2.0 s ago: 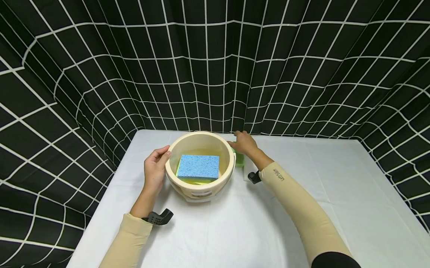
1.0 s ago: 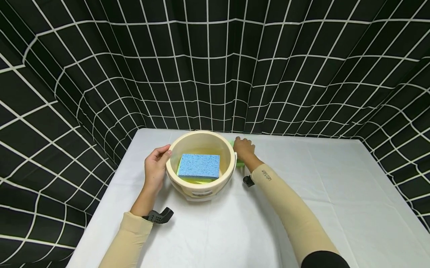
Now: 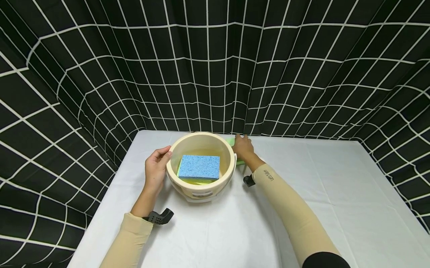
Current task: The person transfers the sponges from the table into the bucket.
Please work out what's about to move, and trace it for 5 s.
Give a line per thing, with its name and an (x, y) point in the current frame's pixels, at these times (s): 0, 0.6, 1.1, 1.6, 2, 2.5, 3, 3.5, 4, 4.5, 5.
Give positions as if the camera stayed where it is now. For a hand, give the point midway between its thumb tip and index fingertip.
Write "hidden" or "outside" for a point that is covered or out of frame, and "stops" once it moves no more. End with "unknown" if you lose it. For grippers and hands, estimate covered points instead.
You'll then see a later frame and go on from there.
light green sponge: (238, 152) (238, 151) (240, 150) (241, 148) (242, 145) (242, 143) (242, 139) (238, 136) (231, 133) (223, 132) (212, 133)
right hand: (236, 142) (238, 142) (239, 141) (241, 139) (243, 136) (243, 134) (243, 131) (238, 129) (231, 127) (221, 128) (211, 130)

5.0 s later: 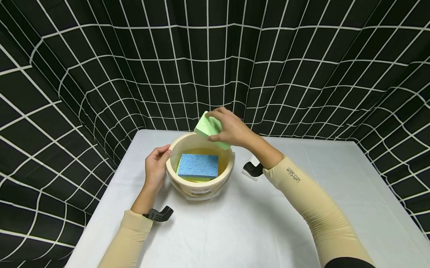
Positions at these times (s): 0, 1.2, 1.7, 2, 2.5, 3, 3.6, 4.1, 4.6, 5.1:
light green sponge: (212, 131) (198, 150) (198, 157) stops
right hand: (210, 128) (195, 151) (195, 159) (194, 162) (193, 163) (195, 158) (207, 152) (226, 149) (248, 149) (254, 159)

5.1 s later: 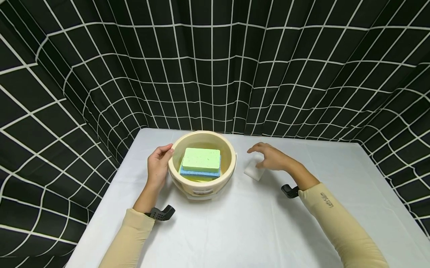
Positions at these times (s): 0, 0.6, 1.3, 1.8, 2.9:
small white sponge: (256, 168) (256, 169) (254, 167) (254, 151) (222, 133)
right hand: (257, 159) (259, 166) (258, 167) (256, 153) (224, 134)

